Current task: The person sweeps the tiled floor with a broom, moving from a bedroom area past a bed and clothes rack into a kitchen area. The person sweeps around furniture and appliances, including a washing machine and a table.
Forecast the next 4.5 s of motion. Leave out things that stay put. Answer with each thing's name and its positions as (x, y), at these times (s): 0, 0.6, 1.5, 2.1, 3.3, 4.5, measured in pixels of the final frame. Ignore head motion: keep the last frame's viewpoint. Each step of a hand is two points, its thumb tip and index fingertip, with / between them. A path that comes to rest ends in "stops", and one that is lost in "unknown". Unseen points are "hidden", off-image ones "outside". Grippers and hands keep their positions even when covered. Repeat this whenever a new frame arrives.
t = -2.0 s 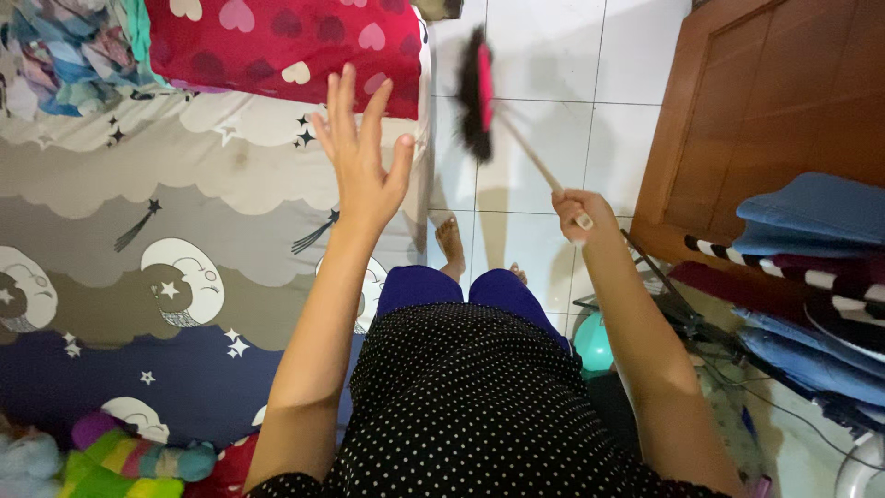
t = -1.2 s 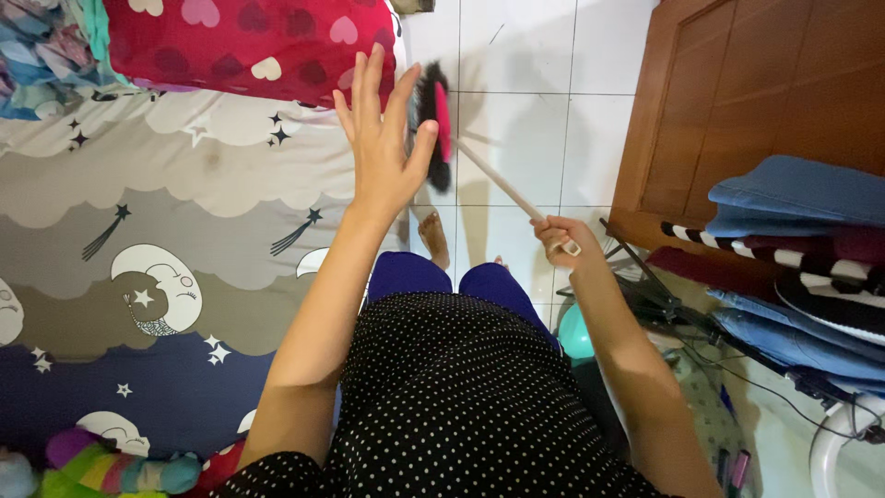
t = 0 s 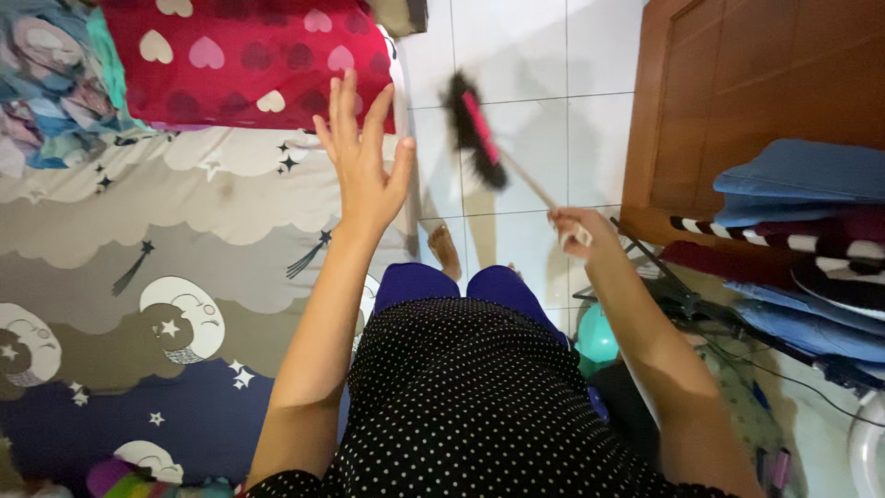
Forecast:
pink broom with black bristles and white handle: (514, 167) (481, 122) (513, 63) (534, 37) (554, 432) (528, 234)
left hand: (412, 139)/(390, 90) (403, 124)/(382, 76) (474, 64)/(445, 18) (457, 166)/(421, 142) (464, 476)/(426, 478) (490, 387)/(449, 394)
right hand: (559, 210)/(556, 215) (537, 190)/(518, 186) (585, 109)/(565, 116) (563, 82)/(559, 85) (590, 395)/(594, 417) (598, 144)/(579, 172)

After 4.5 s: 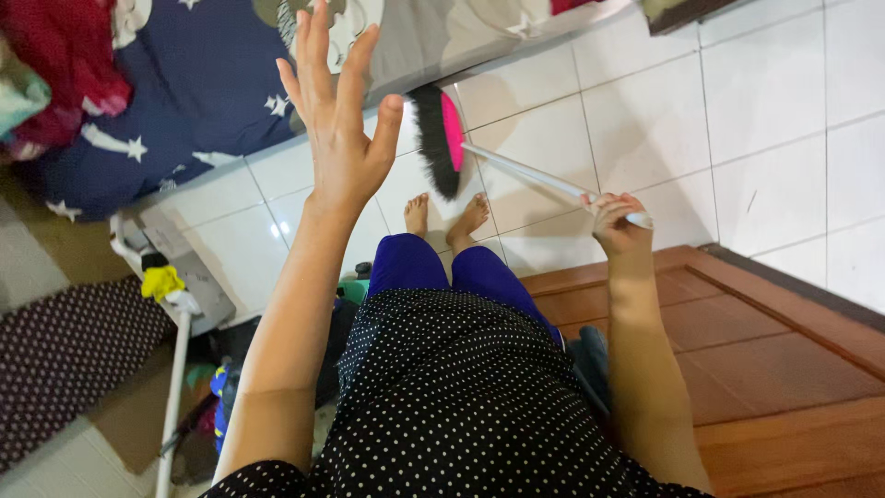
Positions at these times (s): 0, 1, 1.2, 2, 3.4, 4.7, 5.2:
pink broom with black bristles and white handle: (509, 165) (680, 125) (637, 116) (726, 44) (833, 96) (788, 178) (859, 113)
left hand: (400, 92)/(375, 34) (621, 56)/outside outside outside outside outside outside
right hand: (624, 196)/(584, 195) (681, 202)/(666, 188) (657, 187)/(640, 175) (676, 140)/(670, 121) (790, 143)/(781, 133) (794, 141)/(788, 140) outside

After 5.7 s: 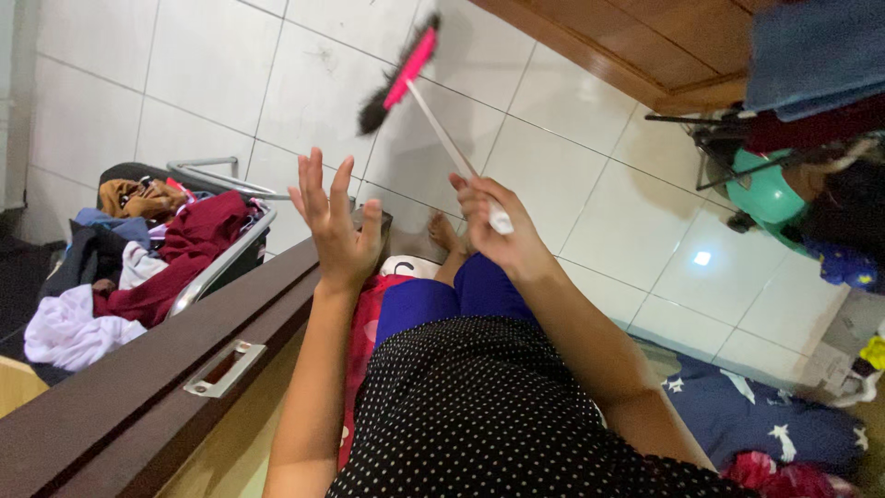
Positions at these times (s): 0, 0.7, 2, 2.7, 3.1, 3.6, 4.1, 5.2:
pink broom with black bristles and white handle: (433, 122) (623, 197) (677, 260) (613, 205) (595, 185) (612, 175) (449, 102) (461, 138)
left hand: (378, 198)/(352, 161) (496, 219)/(484, 175) (580, 234)/(581, 190) (549, 239)/(537, 198) (500, 222)/(483, 183) (409, 175)/(381, 137) (290, 149)/(256, 121) (300, 160)/(268, 124)
right hand: (479, 179)/(457, 177) (572, 206)/(574, 208) (624, 261)/(627, 264) (547, 241)/(547, 245) (590, 231)/(585, 232) (585, 167)/(589, 172) (411, 136)/(416, 139) (474, 178)/(471, 180)

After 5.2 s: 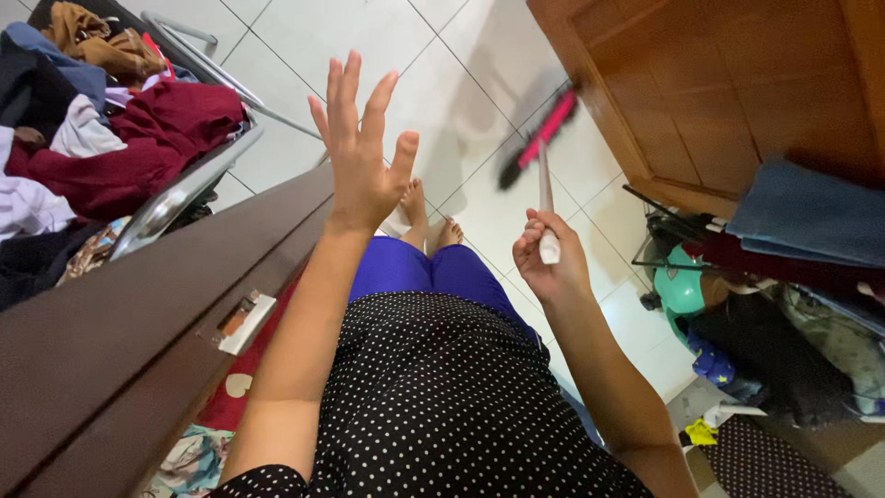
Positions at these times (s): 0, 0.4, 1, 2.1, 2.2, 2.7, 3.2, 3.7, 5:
pink broom with black bristles and white handle: (543, 169) (513, 200) (418, 58) (534, 146) (516, 113) (564, 76) (619, 245) (573, 182) (518, 19)
left hand: (416, 133)/(394, 77) (397, 160)/(373, 110) (396, 159)/(368, 108) (460, 156)/(443, 106) (454, 158)/(435, 108) (469, 155)/(456, 105) (542, 167)/(546, 119) (478, 157)/(467, 109) (468, 130)/(422, 108)
right hand: (540, 211)/(533, 210) (475, 219)/(478, 223) (470, 152)/(451, 143) (472, 154)/(474, 158) (454, 137)/(455, 141) (580, 150)/(558, 139) (585, 229)/(587, 233) (530, 186)/(535, 189) outside/(529, 9)

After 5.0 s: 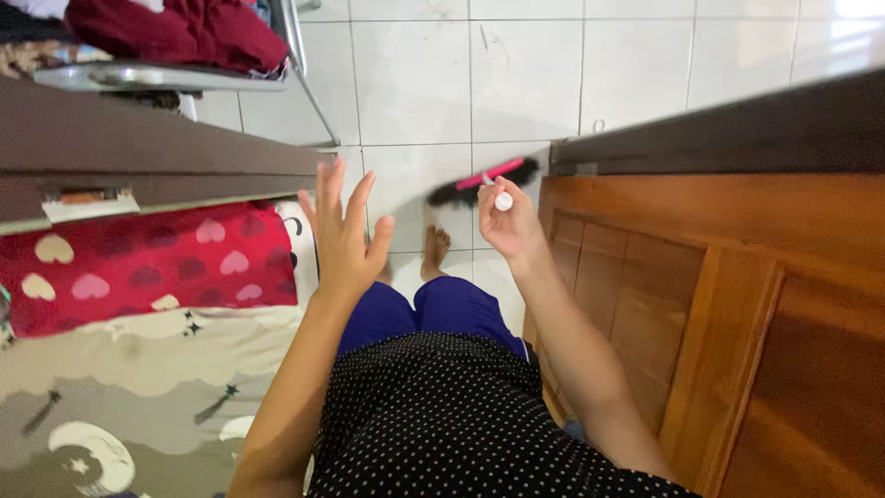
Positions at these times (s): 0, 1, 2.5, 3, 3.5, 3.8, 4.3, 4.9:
pink broom with black bristles and white handle: (489, 181) (378, 317) (399, 444) (424, 279) (418, 295) (412, 431) (428, 481) (387, 344)
left hand: (389, 216)/(371, 177) (290, 443)/(255, 435) outside outside outside outside outside outside
right hand: (503, 174)/(500, 183) (432, 296)/(410, 304) (398, 392)/(405, 394) (476, 222)/(477, 234) (435, 312)/(437, 305) (449, 413)/(453, 424) (435, 445)/(445, 451) (415, 288)/(419, 304)

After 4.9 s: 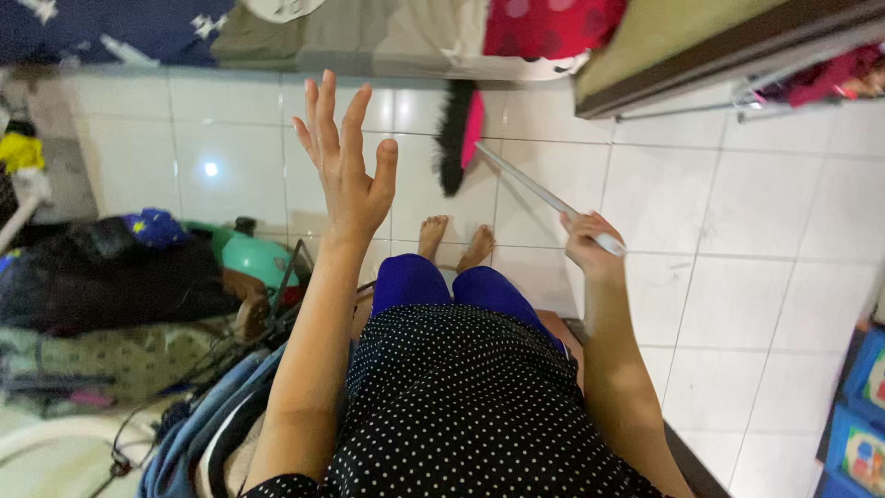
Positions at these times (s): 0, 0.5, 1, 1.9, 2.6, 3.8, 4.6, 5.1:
pink broom with black bristles and white handle: (514, 172) (577, 190) (610, 243) (552, 237) (683, 333) (699, 261) (772, 306) (723, 230)
left hand: (390, 136)/(369, 90) (504, 131)/(498, 78) (560, 151)/(568, 100) (611, 182)/(633, 139) (768, 235)/(799, 194) (817, 270)/(841, 226) (806, 256)/(836, 217) (862, 219)/outside
right hand: (590, 212)/(560, 212) (601, 265)/(579, 253) (637, 306)/(618, 289) (579, 300)/(551, 282) (693, 392)/(676, 373) (699, 305)/(690, 293) (720, 328)/(719, 321) (712, 284)/(705, 266)

